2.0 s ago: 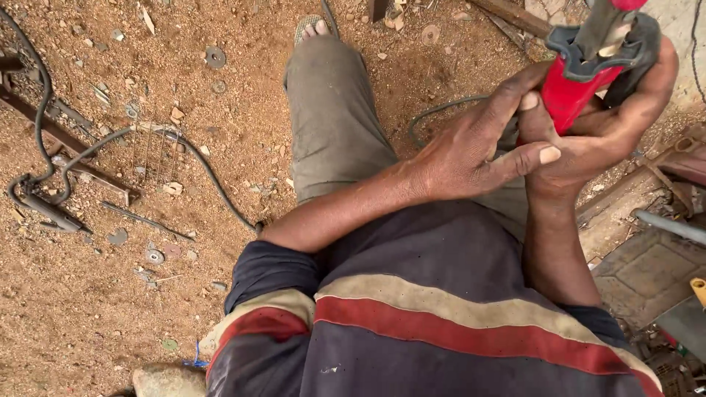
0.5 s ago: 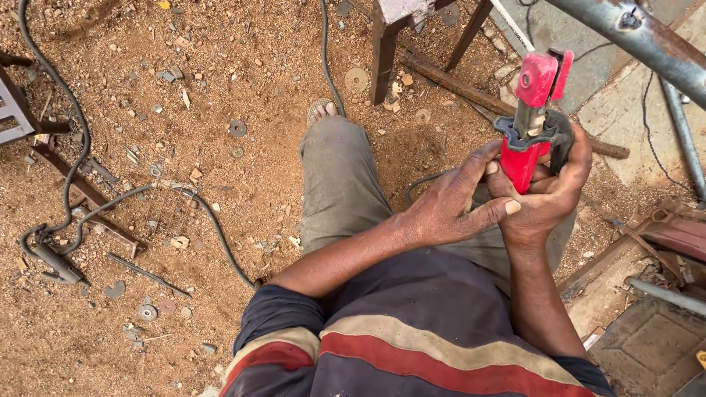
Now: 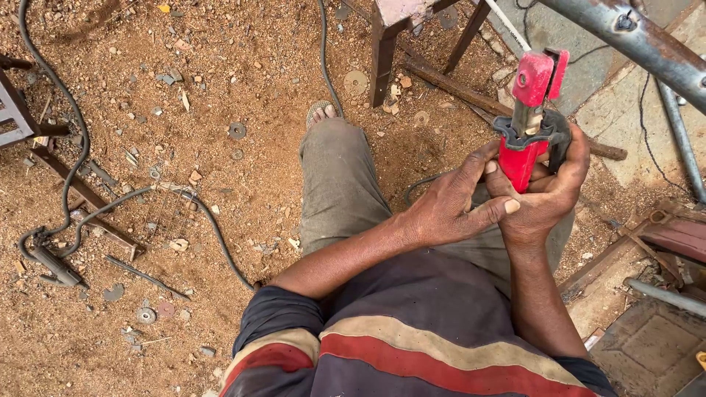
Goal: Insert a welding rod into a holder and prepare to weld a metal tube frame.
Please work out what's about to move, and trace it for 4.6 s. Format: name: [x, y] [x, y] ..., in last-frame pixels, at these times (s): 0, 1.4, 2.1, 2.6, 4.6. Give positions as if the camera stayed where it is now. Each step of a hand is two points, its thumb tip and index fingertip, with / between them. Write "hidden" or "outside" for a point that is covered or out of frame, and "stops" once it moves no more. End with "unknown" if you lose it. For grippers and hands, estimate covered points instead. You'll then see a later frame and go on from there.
red electrode holder: [526, 132] [519, 131] [520, 134] [520, 133] [537, 209]
left hand: [511, 209]/[499, 140] [508, 206]/[491, 137] [510, 208]/[493, 139] [510, 207]/[496, 138] [426, 141]/[415, 109]
right hand: [490, 160]/[565, 130] [486, 159]/[563, 127] [488, 160]/[563, 128] [489, 162]/[563, 129] [537, 205]/[527, 212]

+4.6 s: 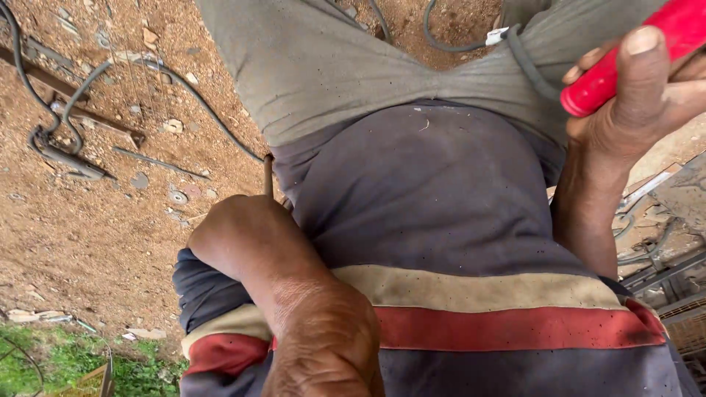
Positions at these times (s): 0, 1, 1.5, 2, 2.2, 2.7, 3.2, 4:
red electrode holder: [651, 46] outside outside outside [665, 71] [673, 61] outside outside
right hand: [654, 42]/[630, 53] outside/[686, 16] outside/[702, 9] outside/[698, 13] outside/[668, 43] outside/[688, 26] outside/[607, 1] outside

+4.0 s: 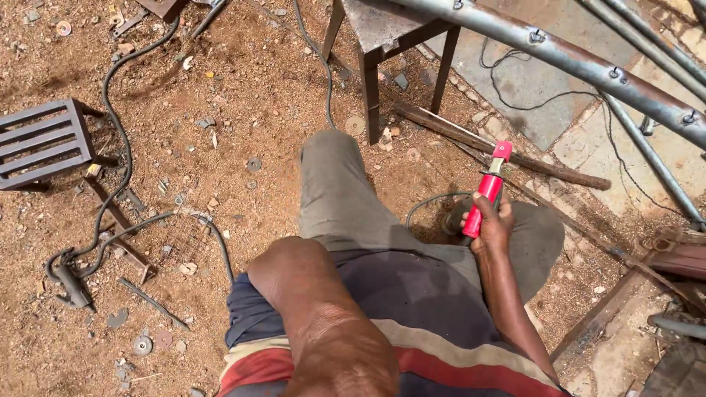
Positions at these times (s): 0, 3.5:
red electrode holder: [489, 187] [510, 197]
left hand: [301, 329]/[300, 294] [386, 73]/[379, 78]
right hand: [476, 195]/[489, 186] [484, 216]/[542, 184]

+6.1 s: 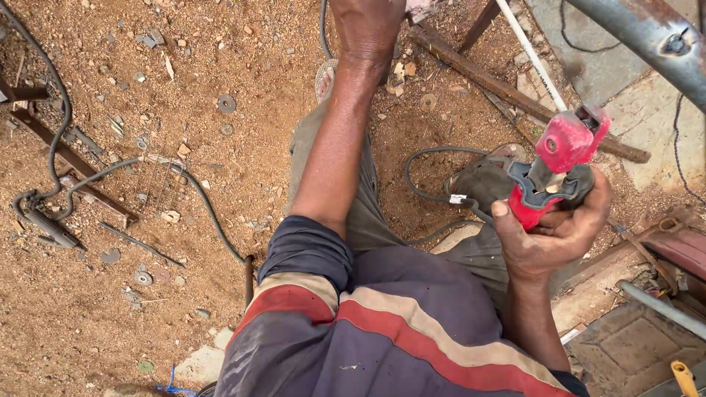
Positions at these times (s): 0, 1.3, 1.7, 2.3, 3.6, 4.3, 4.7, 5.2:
red electrode holder: [543, 185] [583, 206] [573, 195] [556, 195] [579, 168] [549, 135] stops
white welding rod: [529, 51] [625, 109] [595, 99] [532, 60] hidden hidden [561, 38] [557, 38]
right hand: [500, 205]/[591, 176] [527, 223]/[637, 204] [515, 218]/[623, 189] [511, 215]/[599, 180] [524, 196]/[618, 158] [512, 164]/[593, 130] [506, 165]/[581, 132] [503, 162]/[582, 134]

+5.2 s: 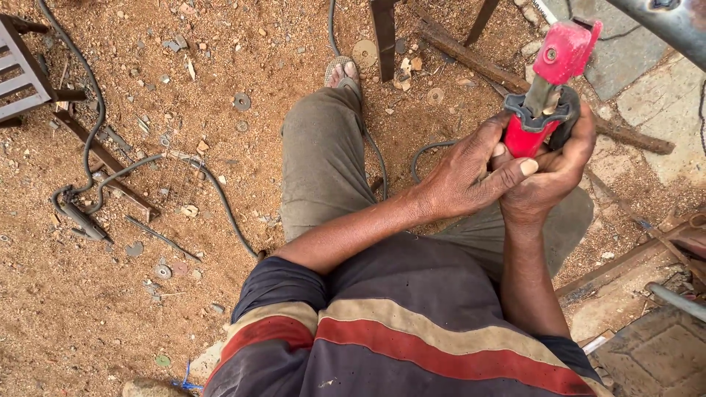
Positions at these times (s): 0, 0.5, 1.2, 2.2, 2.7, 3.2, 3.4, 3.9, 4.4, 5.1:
white welding rod: [545, 10] [537, 12] [536, 11] [537, 12] [537, 12] [532, 14] [530, 13] [535, 14] stops
left hand: [528, 171]/[521, 115] [521, 170]/[509, 110] [521, 170]/[511, 108] [528, 164]/[512, 97] [522, 169]/[507, 105] [519, 173]/[501, 109] stops

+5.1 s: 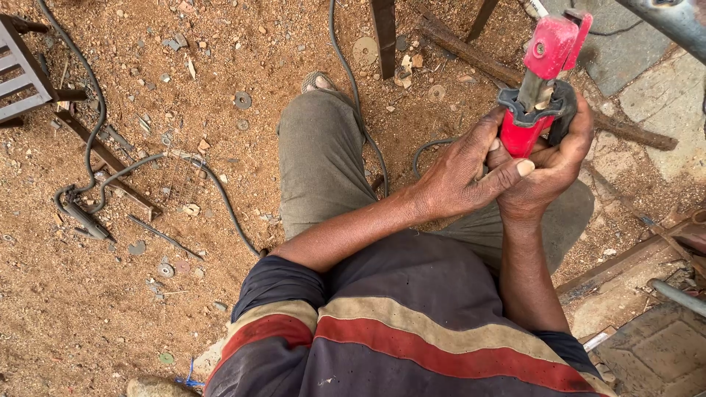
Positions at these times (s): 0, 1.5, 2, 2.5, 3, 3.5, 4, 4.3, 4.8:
red electrode holder: [531, 108] [524, 104] [529, 108] [516, 103] [517, 104] [521, 112] [522, 118] [519, 113] [509, 104]
white welding rod: [538, 8] [530, 8] [540, 10] [515, 7] [516, 8] hidden hidden hidden hidden
left hand: [523, 173]/[506, 106] [521, 168]/[502, 103] [522, 170]/[504, 105] [515, 163]/[499, 103] [516, 164]/[497, 104] [522, 170]/[505, 107] [515, 177]/[496, 110] [508, 171]/[486, 104] [502, 166]/[482, 99]
right hand: [494, 135]/[572, 105] [488, 131]/[568, 100] [489, 135]/[569, 103] [484, 129]/[560, 98] [482, 134]/[562, 99] [489, 132]/[576, 98] [509, 151]/[584, 106] [485, 138]/[580, 101] [483, 126]/[569, 89]

